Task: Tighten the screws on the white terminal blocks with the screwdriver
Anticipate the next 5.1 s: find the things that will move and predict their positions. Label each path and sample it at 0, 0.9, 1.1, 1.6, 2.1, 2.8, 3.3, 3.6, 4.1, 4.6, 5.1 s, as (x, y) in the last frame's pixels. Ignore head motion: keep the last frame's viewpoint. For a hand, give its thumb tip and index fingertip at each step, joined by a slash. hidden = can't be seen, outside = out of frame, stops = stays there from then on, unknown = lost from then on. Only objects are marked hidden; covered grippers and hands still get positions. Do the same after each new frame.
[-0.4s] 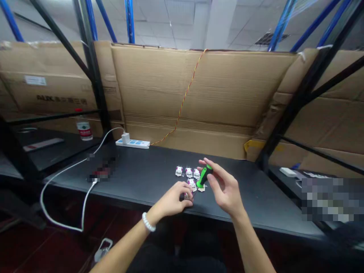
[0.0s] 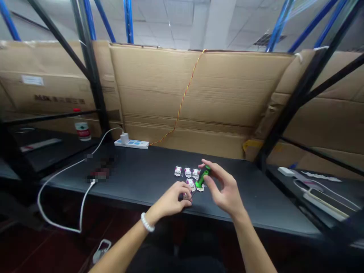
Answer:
green and black screwdriver: (201, 180) (201, 180) (202, 179) (200, 180) (200, 180) (200, 180) (199, 180) (200, 180) (201, 181) (227, 184) (238, 186)
white terminal block: (186, 197) (186, 196) (186, 197) (186, 197) (186, 197) (186, 198) (185, 197) (185, 197) (186, 197) (174, 192) (178, 184)
left hand: (191, 205)/(191, 204) (191, 205)/(191, 204) (191, 206)/(191, 204) (191, 206)/(191, 204) (192, 206)/(193, 205) (192, 206)/(194, 204) (192, 206)/(193, 206) (191, 206)/(193, 206) (192, 207)/(194, 203) (177, 200)/(182, 192) (180, 189)/(183, 182)
right hand: (205, 176)/(201, 162) (205, 176)/(200, 164) (207, 176)/(203, 159) (200, 177)/(200, 165) (203, 177)/(200, 165) (200, 176)/(201, 166) (202, 177)/(200, 166) (201, 176)/(201, 165) (200, 177)/(202, 165) (233, 182)/(239, 169) (245, 183)/(253, 170)

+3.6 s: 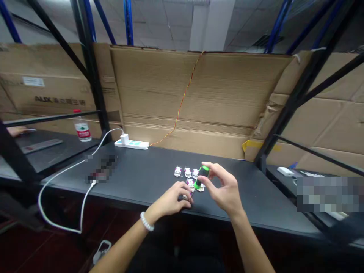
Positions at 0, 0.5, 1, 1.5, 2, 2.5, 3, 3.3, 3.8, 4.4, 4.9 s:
green and black screwdriver: (200, 180) (200, 181) (226, 184) (237, 186) stops
white terminal block: (185, 197) (186, 197) (174, 192) (178, 184) (179, 181) stops
white terminal block: (190, 184) (190, 184) (190, 184) (190, 184) (190, 189) (191, 193) hidden hidden hidden hidden hidden
left hand: (191, 206)/(193, 206) (191, 207)/(194, 203) (177, 200)/(182, 193) (180, 189)/(183, 182) (188, 198)/(193, 194) (196, 197)/(197, 194) (196, 189)/(197, 194) (196, 188)/(200, 192) (195, 188)/(196, 191) (194, 188)/(197, 192) (196, 189)/(198, 194)
right hand: (200, 176)/(201, 165) (200, 177)/(202, 165) (232, 182)/(239, 169) (244, 183)/(252, 170) (246, 184)/(254, 171) (246, 184)/(254, 171) (247, 183)/(255, 171) (246, 184)/(252, 171) stops

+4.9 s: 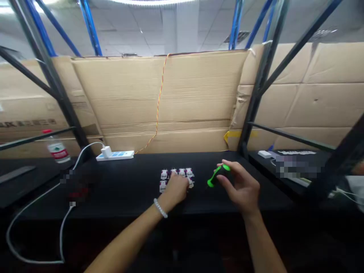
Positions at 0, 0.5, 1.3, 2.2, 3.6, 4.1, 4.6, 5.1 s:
green and black screwdriver: (214, 180) (215, 179) (212, 180) (209, 181) (206, 182) (207, 182) (210, 184) (210, 184)
left hand: (183, 189)/(186, 194) (181, 191)/(185, 194) (171, 196)/(169, 200) (171, 198)/(169, 200) (172, 198)/(176, 202) (173, 197)/(178, 201) (173, 195)/(177, 200) (175, 194)/(178, 199)
right hand: (218, 176)/(221, 162) (219, 176)/(222, 162) (216, 176)/(219, 162) (212, 177)/(215, 164) (209, 178)/(212, 165) (210, 178)/(213, 164) (214, 181)/(216, 167) (213, 181)/(215, 167)

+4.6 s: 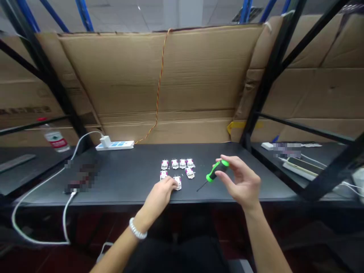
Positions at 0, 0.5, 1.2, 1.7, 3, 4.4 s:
left hand: (173, 185)/(177, 189) (175, 184)/(178, 189) (176, 184)/(181, 187) (177, 184)/(182, 187) (177, 182)/(181, 186) (180, 188)/(184, 190)

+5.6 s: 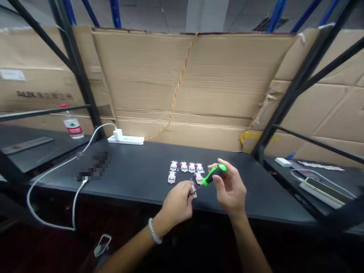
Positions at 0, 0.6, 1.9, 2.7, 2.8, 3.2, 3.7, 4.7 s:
green and black screwdriver: (209, 178) (200, 176) (196, 173) (195, 173) (194, 174) (195, 175) (197, 174) (198, 175)
right hand: (214, 176)/(218, 161) (208, 171)/(202, 156) (200, 168)/(196, 154) (191, 165)/(190, 152) (195, 166)/(192, 151) (188, 166)/(190, 157) (191, 166)/(194, 156) (194, 167)/(194, 153)

